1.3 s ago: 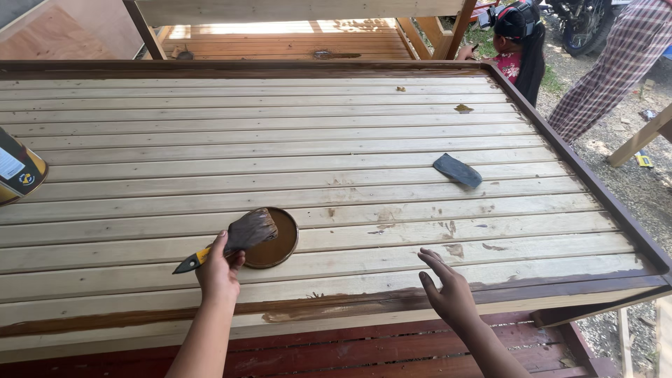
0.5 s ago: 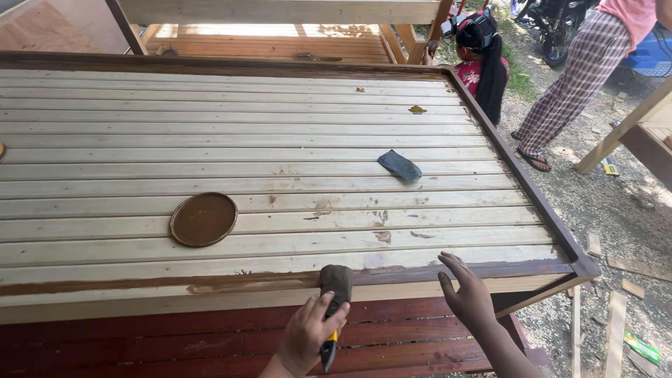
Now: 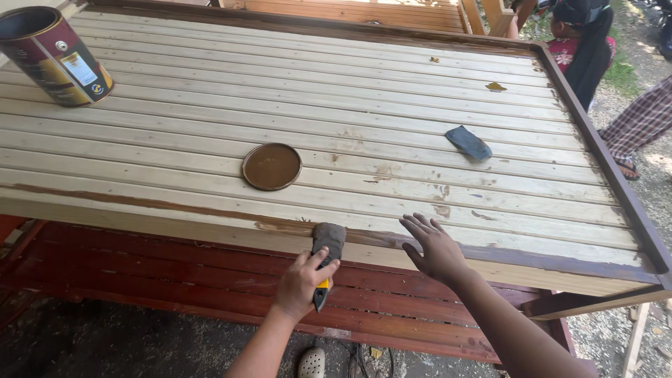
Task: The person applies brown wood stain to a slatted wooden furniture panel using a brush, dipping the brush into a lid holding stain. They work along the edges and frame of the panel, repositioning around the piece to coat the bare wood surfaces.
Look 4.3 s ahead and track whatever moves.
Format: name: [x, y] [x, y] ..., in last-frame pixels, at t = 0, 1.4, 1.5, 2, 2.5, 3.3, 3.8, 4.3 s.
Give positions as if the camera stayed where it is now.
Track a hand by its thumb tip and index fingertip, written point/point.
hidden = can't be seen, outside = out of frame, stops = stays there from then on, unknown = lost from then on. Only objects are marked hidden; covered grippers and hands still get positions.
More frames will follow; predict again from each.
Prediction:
paintbrush with black and yellow handle: [326, 259] [137, 223] [141, 222] [226, 249] [240, 252] [25, 214] [43, 229] [91, 235]
left hand: [330, 276]/[338, 262] [151, 228]/[153, 219] [153, 227]/[154, 218] [234, 259]/[236, 249] [245, 263]/[246, 254] [36, 218]/[38, 213] [54, 236]/[56, 230] [100, 246]/[102, 238]
right hand: [405, 246]/[402, 218] [336, 226]/[337, 199] [326, 225]/[329, 198] [281, 219]/[280, 193] [283, 218]/[282, 192] [202, 210]/[203, 186] [148, 205]/[153, 182] [151, 201]/[156, 179]

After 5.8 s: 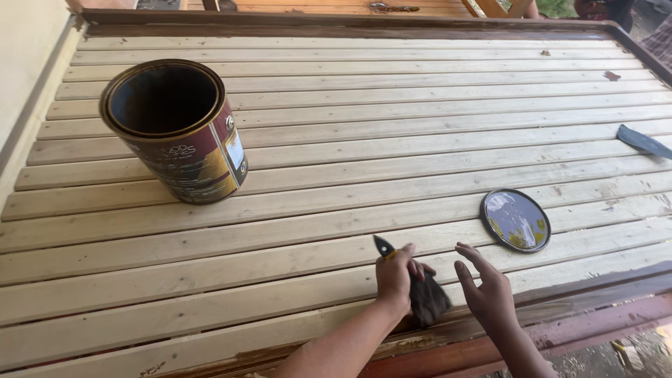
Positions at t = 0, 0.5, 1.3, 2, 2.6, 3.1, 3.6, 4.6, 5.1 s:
paintbrush with black and yellow handle: [413, 280] [306, 315] [270, 336] [325, 311] [54, 375] outside outside [181, 302] [445, 225]
left hand: [410, 248]/[407, 267] [316, 289]/[311, 310] [283, 311]/[272, 337] [339, 300]/[330, 317] [71, 341]/[60, 365] outside [31, 360]/outside [220, 290]/[199, 294] [477, 213]/[443, 225]
right hand: [458, 264]/[459, 247] [404, 239]/[404, 225] [366, 237]/[365, 223] [328, 251]/[327, 236] [291, 261]/[287, 244] [288, 272]/[285, 255] [271, 288]/[267, 271] [341, 259]/[339, 245] [465, 251]/[463, 242]

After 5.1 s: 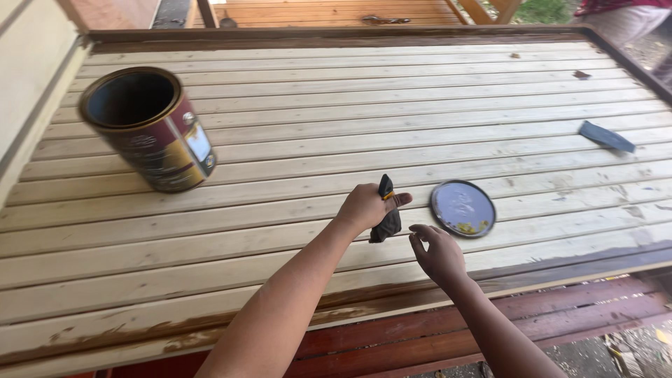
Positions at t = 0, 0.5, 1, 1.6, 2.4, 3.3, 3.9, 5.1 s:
paintbrush with black and yellow handle: [386, 210] [477, 206] [466, 215] [410, 195] [150, 329] outside outside outside
left hand: [412, 198]/[388, 212] [483, 204]/[489, 196] [463, 227]/[466, 218] [400, 186]/[402, 191] [103, 361]/[132, 341] outside outside outside
right hand: [412, 237]/[413, 230] [501, 238]/[504, 232] [530, 254]/[532, 249] [503, 237]/[503, 231] [322, 238]/[322, 234] [208, 308]/[212, 301] [216, 316]/[220, 309] [306, 314]/[305, 304]

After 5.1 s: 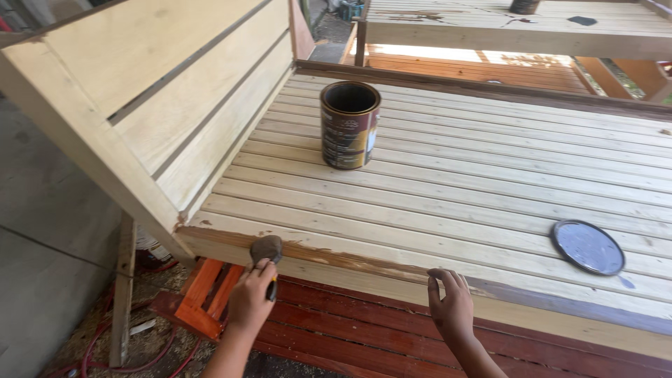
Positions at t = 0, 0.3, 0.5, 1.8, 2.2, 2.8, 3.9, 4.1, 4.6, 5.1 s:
paintbrush with black and yellow handle: [268, 264] [337, 282] [401, 296] [238, 253] [354, 284] [537, 325] [462, 300] [471, 303] [388, 282] [531, 320]
left hand: [275, 277]/[276, 269] [344, 304]/[344, 287] [406, 305]/[408, 297] [247, 262]/[241, 255] [361, 303]/[361, 291] [542, 343]/[550, 332] [469, 316]/[471, 308] [473, 313]/[478, 307] [397, 297]/[398, 287] [538, 341]/[543, 325]
right hand: [431, 279]/[431, 273] [454, 288]/[454, 283] [468, 296]/[469, 290] [461, 311]/[462, 305] [494, 320]/[495, 312] [614, 363]/[615, 356] [584, 353]/[584, 346] [582, 350]/[582, 342] [593, 356]/[592, 348] [617, 370]/[617, 361]

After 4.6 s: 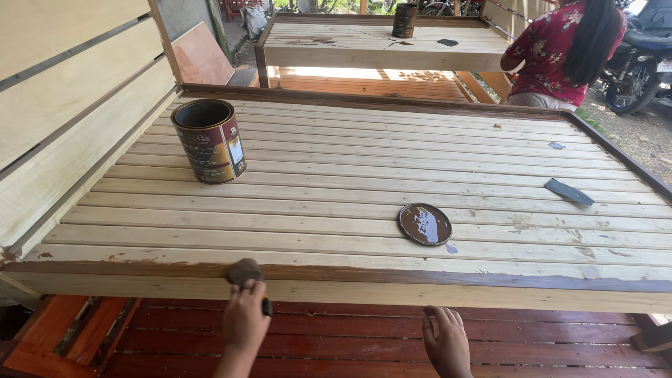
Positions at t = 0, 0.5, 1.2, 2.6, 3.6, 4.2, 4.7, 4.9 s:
paintbrush with black and yellow handle: [251, 285] [381, 296] [519, 301] [170, 297] [122, 316] [106, 313] [54, 337] [49, 341]
left hand: [262, 298]/[261, 288] [387, 313]/[389, 298] [533, 317]/[536, 304] [172, 321]/[174, 298] [115, 338]/[108, 315] [123, 333]/[92, 323] [50, 338]/[65, 341] [44, 344]/[63, 342]
right hand: [425, 316]/[427, 310] [446, 325]/[447, 317] [511, 350]/[517, 339] [319, 312]/[322, 304] [123, 306]/[113, 325] [99, 317]/[100, 328] [138, 285]/[150, 293] [146, 263]/[153, 280]

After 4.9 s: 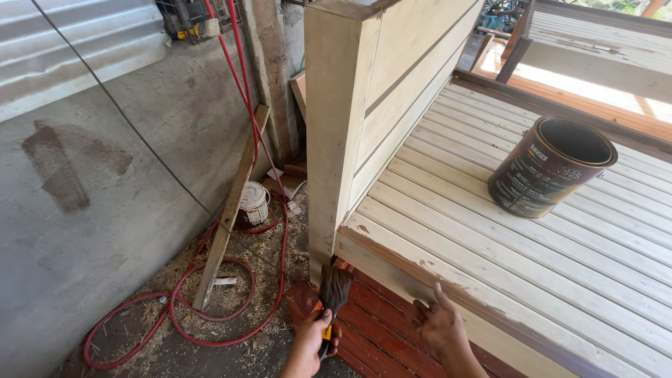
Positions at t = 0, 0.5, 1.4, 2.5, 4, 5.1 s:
paintbrush with black and yellow handle: [331, 305] [327, 292] [328, 275] [324, 277] [338, 268] [340, 271]
left hand: [330, 307]/[338, 309] [329, 286]/[327, 298] [329, 271]/[325, 289] [327, 273]/[323, 289] [346, 272]/[335, 265] [347, 280]/[341, 280]
right hand: [436, 278]/[417, 287] [430, 292]/[417, 294] [410, 297]/[398, 299] [418, 308]/[408, 313] [414, 314]/[403, 311] [413, 304]/[404, 293]

